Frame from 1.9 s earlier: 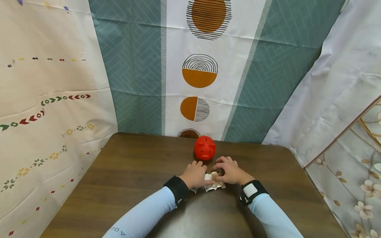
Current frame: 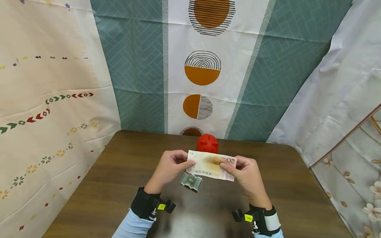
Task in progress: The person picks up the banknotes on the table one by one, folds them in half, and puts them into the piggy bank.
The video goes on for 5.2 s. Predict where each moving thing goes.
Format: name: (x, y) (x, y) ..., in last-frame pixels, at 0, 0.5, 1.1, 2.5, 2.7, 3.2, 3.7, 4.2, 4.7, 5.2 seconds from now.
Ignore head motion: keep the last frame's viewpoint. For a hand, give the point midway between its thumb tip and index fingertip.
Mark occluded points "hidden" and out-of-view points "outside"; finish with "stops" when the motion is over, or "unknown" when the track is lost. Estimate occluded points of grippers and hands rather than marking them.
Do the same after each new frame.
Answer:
beige 20 yuan banknote: (211, 165) (210, 165) (210, 165) (210, 161) (211, 161) (211, 161) (212, 157) (210, 159) (210, 159) (210, 164)
left hand: (192, 163) (191, 163) (190, 163) (190, 154) (189, 158) (190, 158) (189, 156) (191, 156) (189, 156) (191, 157)
right hand: (222, 166) (227, 167) (226, 165) (228, 157) (228, 161) (228, 161) (229, 162) (228, 159) (228, 157) (225, 163)

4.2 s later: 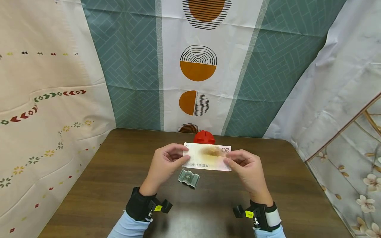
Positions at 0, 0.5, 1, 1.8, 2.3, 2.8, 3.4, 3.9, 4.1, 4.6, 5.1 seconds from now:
beige 20 yuan banknote: (207, 157) (207, 156) (207, 162) (206, 171) (209, 160) (206, 160) (202, 161) (202, 163) (201, 163) (203, 173) (203, 173)
left hand: (187, 154) (185, 154) (188, 155) (192, 157) (194, 153) (195, 156) (197, 162) stops
right hand: (224, 156) (225, 154) (221, 160) (214, 165) (219, 158) (215, 159) (207, 163) stops

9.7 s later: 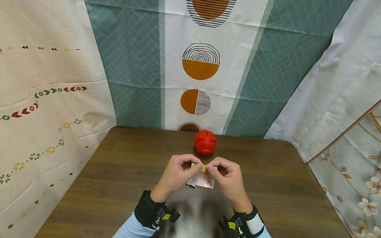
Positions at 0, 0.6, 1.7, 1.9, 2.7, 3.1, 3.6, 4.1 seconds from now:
beige 20 yuan banknote: (203, 176) (204, 178) (206, 161) (208, 159) (208, 170) stops
right hand: (206, 168) (205, 169) (205, 158) (205, 158) (210, 163) (205, 165) (208, 164) (211, 162)

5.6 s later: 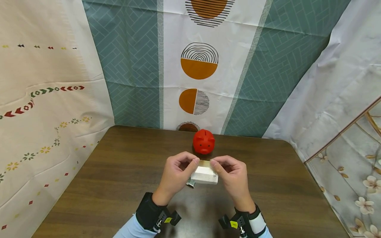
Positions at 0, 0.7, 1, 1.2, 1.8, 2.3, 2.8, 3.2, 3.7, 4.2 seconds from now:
left hand: (197, 162) (200, 164) (200, 166) (201, 166) (202, 167) (201, 166) (202, 162) (197, 159) (201, 166) (201, 169)
right hand: (211, 162) (208, 165) (207, 166) (207, 166) (204, 167) (205, 164) (206, 161) (207, 162) (204, 167) (205, 169)

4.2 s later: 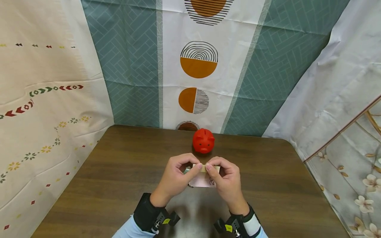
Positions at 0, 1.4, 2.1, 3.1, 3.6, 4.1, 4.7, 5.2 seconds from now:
beige 20 yuan banknote: (204, 176) (204, 172) (203, 176) (201, 166) (206, 160) (207, 162) (206, 166) (205, 166)
left hand: (200, 168) (196, 163) (200, 166) (194, 158) (192, 158) (192, 161) (191, 163) (196, 162)
right hand: (204, 168) (211, 163) (205, 167) (209, 166) (214, 161) (217, 162) (218, 164) (214, 164)

